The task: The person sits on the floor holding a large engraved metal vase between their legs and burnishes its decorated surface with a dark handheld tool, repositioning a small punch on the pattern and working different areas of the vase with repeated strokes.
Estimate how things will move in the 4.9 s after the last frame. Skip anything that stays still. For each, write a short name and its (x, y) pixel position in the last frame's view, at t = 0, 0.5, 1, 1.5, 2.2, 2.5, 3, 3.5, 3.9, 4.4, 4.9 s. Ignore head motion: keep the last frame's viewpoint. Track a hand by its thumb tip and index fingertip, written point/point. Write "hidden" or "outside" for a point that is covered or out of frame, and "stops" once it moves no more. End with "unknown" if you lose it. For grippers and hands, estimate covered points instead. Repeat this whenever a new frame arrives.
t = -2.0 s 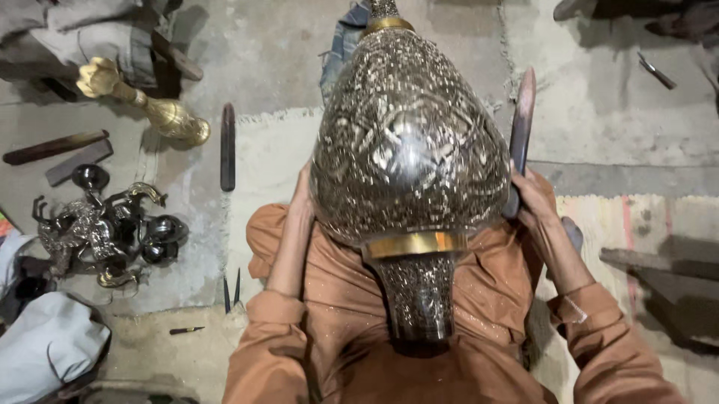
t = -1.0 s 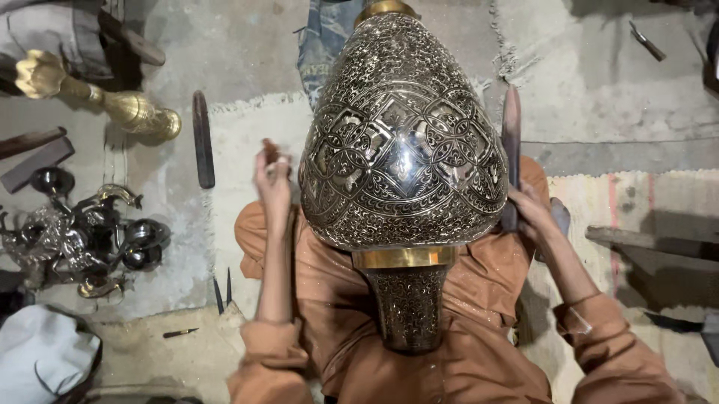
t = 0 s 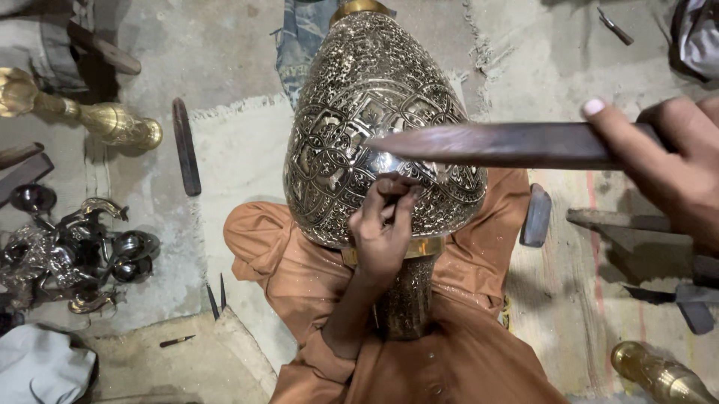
dark tapered wooden striking stick: (528, 146) (488, 178) (443, 160) (434, 182) (448, 144) (475, 168) (445, 180) (461, 178) (468, 187) (513, 142) (456, 174)
small engraving punch: (393, 187) (395, 221) (390, 217) (391, 213) (393, 206) (391, 217) hidden hidden hidden (387, 205) hidden
left hand: (409, 193)/(406, 179) (408, 213)/(404, 204) (403, 205)/(400, 196) (402, 210)/(401, 207) (408, 206)/(402, 202) (401, 208)/(401, 210) (406, 218)/(400, 204) (404, 211)/(405, 206) (407, 217)/(406, 205) (404, 205)/(396, 193) (405, 215)/(393, 207)
right hand: (648, 155)/(601, 108) (595, 154)/(549, 125) (582, 149)/(563, 98) (567, 147)/(524, 118) (556, 130)/(515, 100) (570, 152)/(511, 127) (542, 166)/(508, 123) (562, 187)/(516, 134) (575, 199)/(528, 138) (585, 155)/(556, 114) (556, 137)/(509, 126)

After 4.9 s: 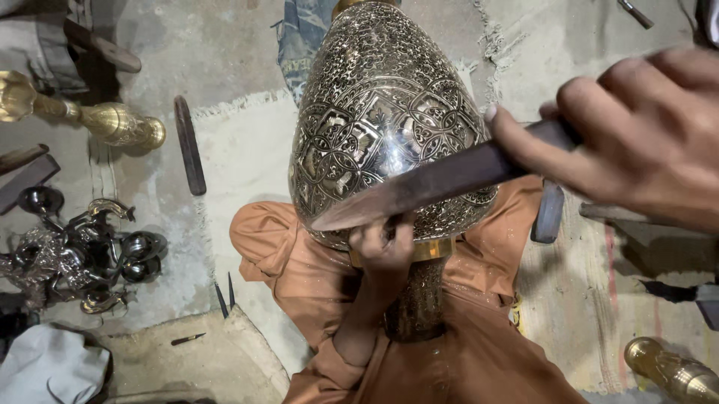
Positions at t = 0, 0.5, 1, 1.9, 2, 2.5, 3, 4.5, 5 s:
dark tapered wooden striking stick: (466, 172) (434, 189) (406, 200) (449, 183) (398, 174) (437, 180) (469, 184) (340, 124) (414, 175)
left hand: (412, 211)/(400, 204) (409, 212)/(401, 209) (405, 214)/(400, 224) (404, 220)/(397, 233) (408, 211)/(402, 209) (406, 217)/(405, 206) (408, 219)/(406, 207) (405, 209)/(400, 204) (407, 215)/(397, 212)
right hand: (571, 132)/(522, 121) (489, 135)/(448, 100) (545, 154)/(500, 135) (525, 172)/(464, 134) (500, 168)/(471, 99) (552, 173)/(514, 132) (557, 148)/(511, 153) (502, 153)/(476, 120) (505, 145)/(434, 128)

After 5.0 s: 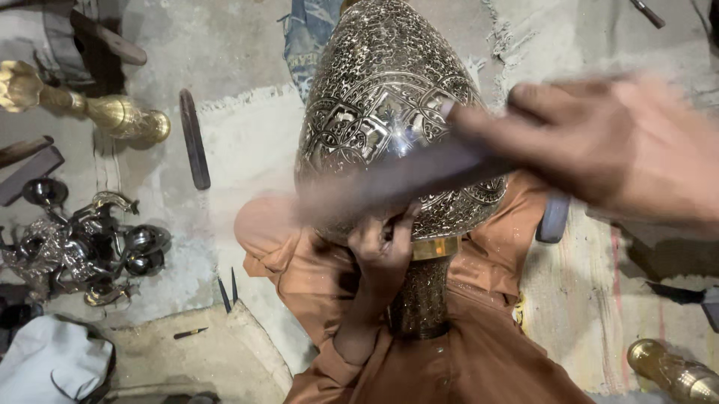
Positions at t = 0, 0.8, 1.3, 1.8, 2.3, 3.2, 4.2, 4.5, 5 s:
dark tapered wooden striking stick: (421, 172) (458, 177) (476, 195) (508, 117) (417, 121) (395, 175) (421, 178) (411, 136) (429, 187)
left hand: (411, 212)/(402, 210) (405, 224)/(405, 211) (407, 223)/(409, 210) (407, 215)/(389, 198) (405, 204)/(401, 202) (401, 207)/(394, 204) (398, 212)/(392, 204) (407, 209)/(403, 206) (398, 223)/(403, 215)
right hand: (514, 143)/(443, 125) (532, 148)/(480, 136) (574, 174)/(514, 142) (592, 114)/(546, 79) (519, 96)/(466, 50) (493, 134)/(439, 100) (496, 140)/(433, 123) (498, 154)/(465, 108) (521, 167)/(504, 114)

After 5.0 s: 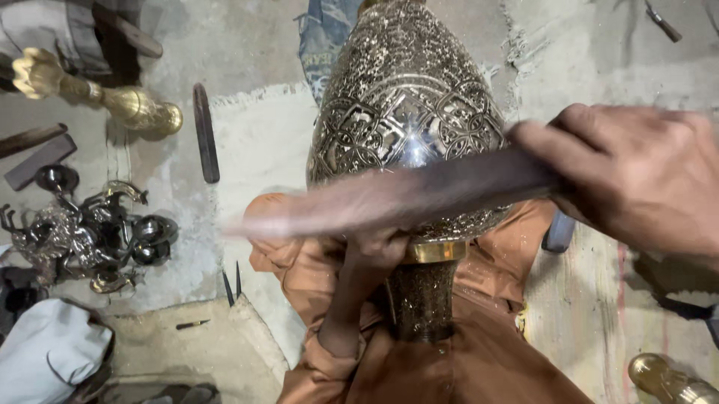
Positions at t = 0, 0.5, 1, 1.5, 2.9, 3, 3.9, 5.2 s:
dark tapered wooden striking stick: (438, 191) (483, 133) (426, 154) (412, 166) (378, 201) (406, 191) (473, 124) (426, 116)
left hand: (404, 225)/(409, 217) (398, 209)/(394, 198) (400, 208)/(393, 205) (400, 207)/(392, 215) (393, 227)/(396, 217) (392, 228)/(396, 220) (400, 205)/(396, 197) (397, 205)/(395, 203)
right hand: (532, 175)/(518, 121) (567, 125)/(523, 104) (514, 122)/(451, 118) (484, 126)/(418, 108) (479, 155)/(423, 145) (483, 136)/(411, 143) (575, 98)/(506, 94) (488, 115)/(437, 73)

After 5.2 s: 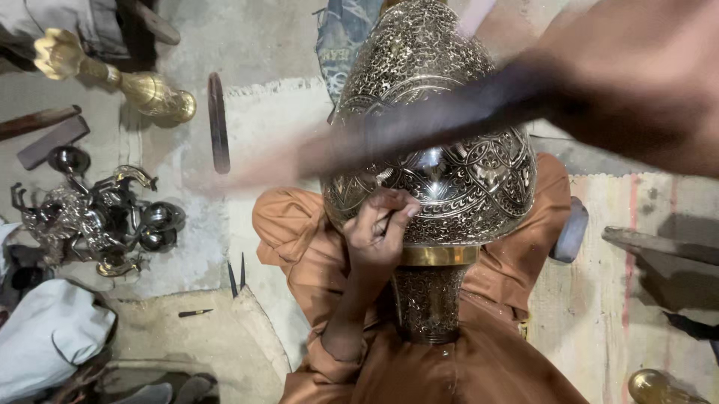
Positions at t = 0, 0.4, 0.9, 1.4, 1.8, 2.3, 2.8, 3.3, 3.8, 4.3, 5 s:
dark tapered wooden striking stick: (444, 118) (515, 42) (453, 62) (454, 166) (476, 176) (482, 125) (448, 44) (448, 117) (468, 87) (458, 92) (493, 103)
small engraving punch: (391, 202) (391, 200) (397, 198) (395, 196) (393, 194) (390, 192) (389, 191) (389, 193) (389, 191) stops
left hand: (407, 206)/(404, 203) (408, 208)/(405, 205) (412, 206)/(411, 200) (417, 212)/(418, 199) (412, 215)/(418, 197) (406, 199)/(405, 190) (404, 202)/(402, 192) (405, 203)/(404, 194) (406, 204)/(404, 194) (399, 202)/(401, 189) (402, 203)/(406, 196)
right hand: (507, 120)/(459, 75) (503, 128)/(485, 59) (518, 140)/(498, 53) (546, 138)/(486, 125) (573, 161)/(527, 131) (584, 101)/(525, 91) (539, 109)/(477, 87) (531, 119)/(478, 90) (529, 124)/(506, 97) (521, 118)/(488, 69) (535, 136)/(510, 96)

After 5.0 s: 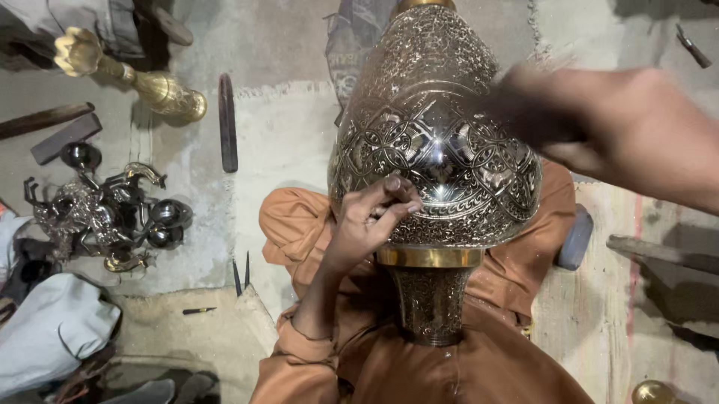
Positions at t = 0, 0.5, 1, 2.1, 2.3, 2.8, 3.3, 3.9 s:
dark tapered wooden striking stick: (500, 110) (461, 163) (497, 119) (455, 124) (558, 34) (471, 73) (480, 107) (467, 137)
left hand: (407, 207)/(411, 200) (412, 213)/(411, 195) (404, 194)/(401, 177) (409, 200)/(413, 191) (405, 198)/(406, 189) (406, 200)/(408, 189) (409, 199)/(412, 191) (410, 200)/(415, 187)
right hand: (541, 144)/(517, 103) (553, 143)/(507, 120) (583, 123)/(535, 95) (563, 97)/(506, 80) (547, 101)/(517, 67) (543, 103)/(513, 85) (528, 135)/(491, 84) (562, 128)/(514, 99)

